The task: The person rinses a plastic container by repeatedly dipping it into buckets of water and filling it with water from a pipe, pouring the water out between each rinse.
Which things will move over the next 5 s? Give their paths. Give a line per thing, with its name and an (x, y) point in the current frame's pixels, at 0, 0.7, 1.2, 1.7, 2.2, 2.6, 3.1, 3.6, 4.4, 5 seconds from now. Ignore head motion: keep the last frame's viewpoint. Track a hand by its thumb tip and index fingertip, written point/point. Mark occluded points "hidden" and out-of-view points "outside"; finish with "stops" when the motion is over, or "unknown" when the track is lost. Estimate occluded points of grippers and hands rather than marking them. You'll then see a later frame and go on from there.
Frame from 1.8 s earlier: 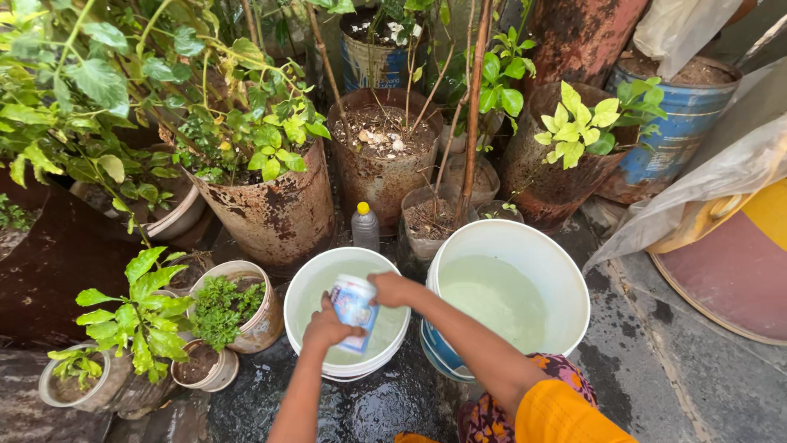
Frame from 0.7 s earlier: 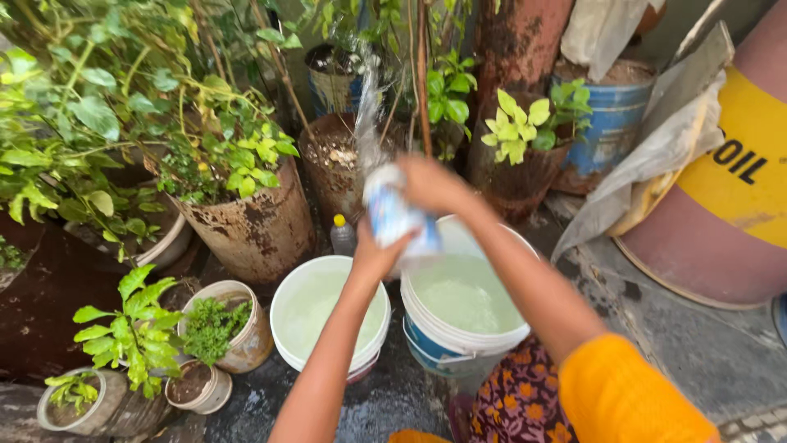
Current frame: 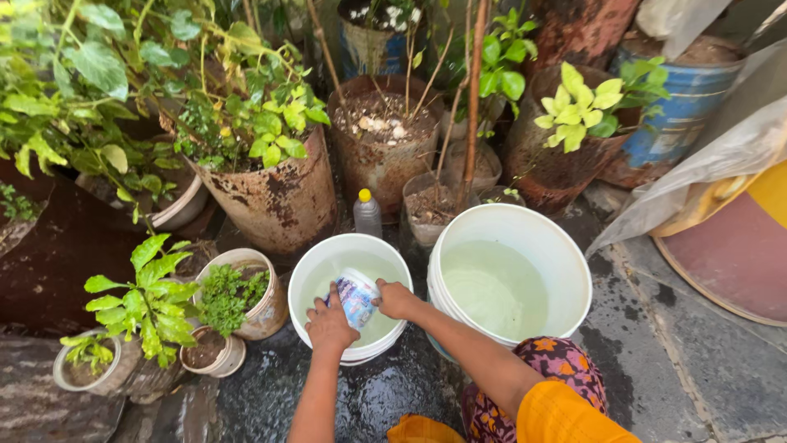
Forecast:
small white plastic tub with blue label: (355, 299) (352, 205) (749, 139) (359, 218) (353, 278) (343, 276) (356, 279) (396, 207) (353, 227) (351, 287)
left hand: (356, 338)/(330, 280) (379, 250)/(317, 203) (496, 326)/(442, 198) (361, 259)/(318, 219) (355, 289)/(325, 258) (352, 298)/(315, 264) (346, 282)/(306, 248) (302, 296)/(258, 257) (308, 289)/(270, 261) (345, 294)/(320, 266)
right hand: (374, 302)/(381, 288) (355, 234)/(401, 154) (538, 238)/outside (348, 234)/(373, 153) (350, 301)/(359, 248) (349, 298)/(348, 245) (347, 280)/(377, 230) (367, 278)/(492, 172) (343, 253)/(348, 167) (360, 317)/(347, 261)

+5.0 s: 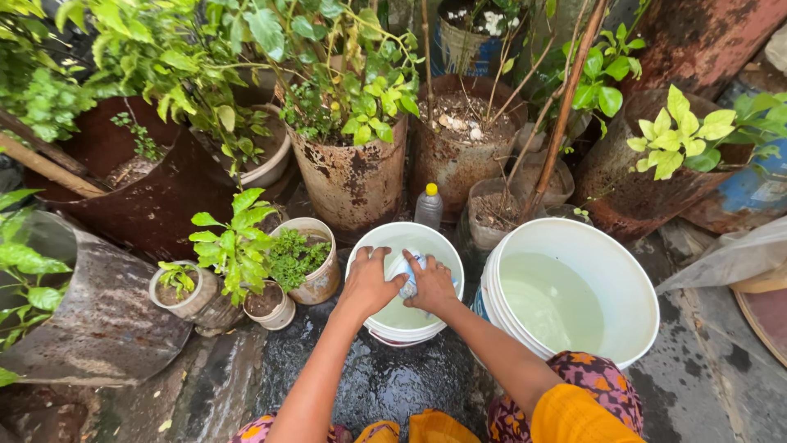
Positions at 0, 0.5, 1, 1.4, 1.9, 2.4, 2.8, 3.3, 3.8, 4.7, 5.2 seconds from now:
small white plastic tub with blue label: (407, 273) (403, 238) (626, 207) (533, 108) (414, 268) (399, 266) (442, 223) outside (749, 236) (486, 247) (410, 285)
left hand: (404, 277)/(385, 247) (406, 261)/(359, 219) (536, 339)/(498, 226) (492, 273)/(451, 204) (410, 283)/(381, 256) (400, 283)/(375, 266) (426, 259)/(406, 201) (651, 290)/(680, 205) (563, 280)/(556, 221) (496, 283)/(451, 218) (421, 298)/(389, 245)
right hand: (407, 306)/(405, 248) (397, 263)/(436, 203) (527, 275)/(774, 238) (514, 110)/(605, 54) (403, 290)/(429, 234) (396, 296)/(402, 242) (427, 251)/(483, 194) (735, 232)/outside (701, 239)/outside (473, 258)/(530, 212) (423, 277)/(438, 263)

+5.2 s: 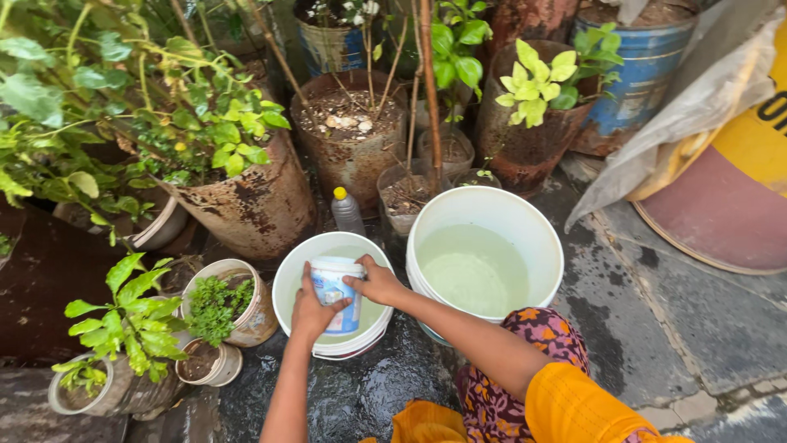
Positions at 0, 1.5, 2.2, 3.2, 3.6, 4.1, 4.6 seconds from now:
small white plastic tub with blue label: (336, 294) (283, 222) (349, 262) (305, 255) (248, 235) outside (216, 274)
left hand: (349, 303)/(302, 263) (324, 322)/(244, 243) (342, 293)/(310, 270) (326, 304)/(276, 273) (226, 352)/(184, 267) outside (201, 334)/(186, 308)
right hand: (346, 282)/(359, 263) (310, 320)/(367, 248) (339, 270)/(372, 212) (295, 282)/(326, 212) (248, 323)/(326, 204) (10, 290)/(4, 194) (208, 295)/(234, 209)

